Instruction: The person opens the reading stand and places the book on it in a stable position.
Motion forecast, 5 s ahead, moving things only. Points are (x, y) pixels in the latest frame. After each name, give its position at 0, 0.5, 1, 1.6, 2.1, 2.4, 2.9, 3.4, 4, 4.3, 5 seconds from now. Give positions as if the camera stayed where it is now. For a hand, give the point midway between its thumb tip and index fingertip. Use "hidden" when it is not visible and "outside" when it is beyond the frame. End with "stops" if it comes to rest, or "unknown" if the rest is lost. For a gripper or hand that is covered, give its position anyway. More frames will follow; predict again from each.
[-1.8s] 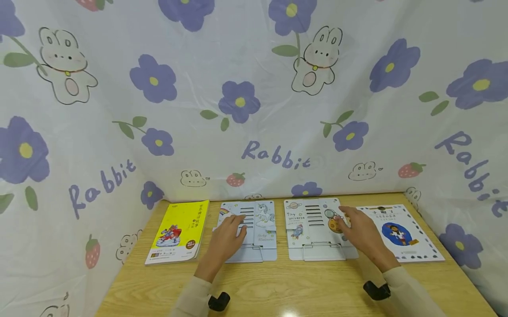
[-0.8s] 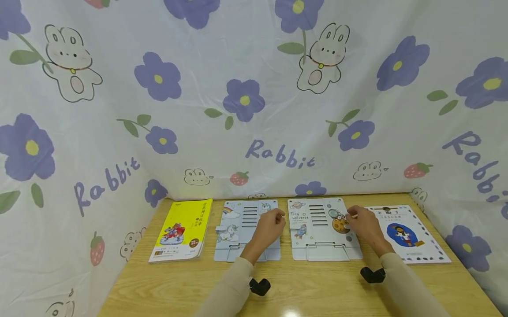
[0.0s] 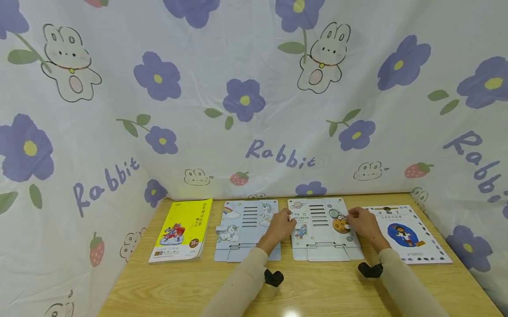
left hand: (285, 214) (283, 210) (283, 212) (292, 230) (299, 247) (295, 250) (297, 248) (297, 247) (298, 246) (296, 248) (298, 252)

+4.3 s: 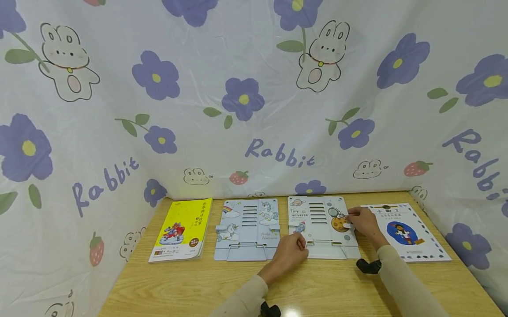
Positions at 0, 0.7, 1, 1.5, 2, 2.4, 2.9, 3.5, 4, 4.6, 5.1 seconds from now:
white space-themed reading stand: (322, 225) (322, 224) (323, 225) (322, 224) (322, 224) (321, 221) (320, 219) (319, 214) (318, 211) (316, 215) (313, 216)
left hand: (296, 247) (298, 250) (299, 251) (286, 232) (279, 216) (282, 215) (282, 214) (280, 207) (278, 204) (278, 201) (279, 195)
right hand: (339, 214) (339, 214) (339, 214) (339, 213) (339, 212) (340, 210) (340, 207) (339, 205) (340, 206) (340, 216) (336, 225)

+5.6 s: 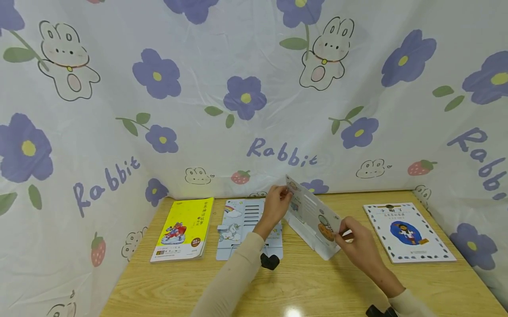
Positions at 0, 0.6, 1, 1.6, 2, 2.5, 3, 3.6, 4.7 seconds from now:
white space-themed reading stand: (312, 218) (305, 218) (300, 217) (294, 214) stops
left hand: (283, 190) (284, 192) (283, 196) (280, 201) (283, 207) (279, 207) (275, 205) (275, 205) (279, 204)
right hand: (329, 232) (310, 236) (302, 237) (291, 235) (287, 233) (289, 228) (312, 226) (315, 231) (313, 232)

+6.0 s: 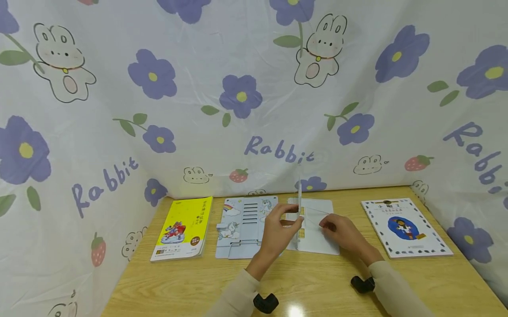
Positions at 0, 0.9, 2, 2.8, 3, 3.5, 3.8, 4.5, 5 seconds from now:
white space-themed reading stand: (301, 213) (315, 207) (316, 210) (315, 213) (315, 213) (316, 215) (318, 217) (321, 221) (321, 219)
left hand: (294, 211) (316, 221) (307, 211) (303, 193) (305, 193) (304, 192) (301, 188) (298, 186) (294, 187)
right hand: (313, 226) (317, 226) (314, 225) (306, 225) (306, 226) (314, 226) (321, 226) (329, 229) (335, 224)

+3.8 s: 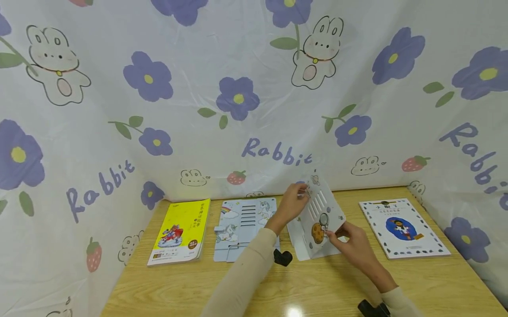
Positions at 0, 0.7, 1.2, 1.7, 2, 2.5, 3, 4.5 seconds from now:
white space-themed reading stand: (316, 218) (319, 223) (320, 221) (320, 216) (320, 214) (320, 207) (317, 204) (312, 200)
left hand: (299, 190) (296, 188) (292, 188) (286, 188) (284, 190) (283, 192) (281, 193) (276, 191)
right hand: (319, 228) (328, 231) (334, 225) (339, 216) (341, 209) (340, 197) (337, 192) (330, 188)

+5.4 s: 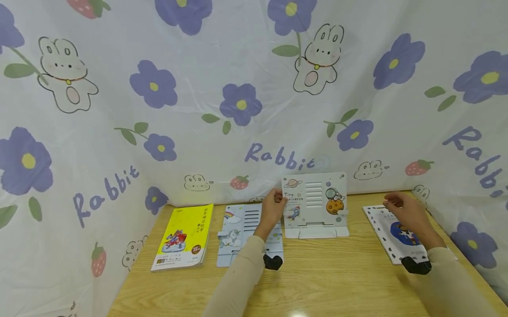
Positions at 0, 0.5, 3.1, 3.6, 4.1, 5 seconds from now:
right hand: (374, 199) (399, 209) (413, 231) unknown

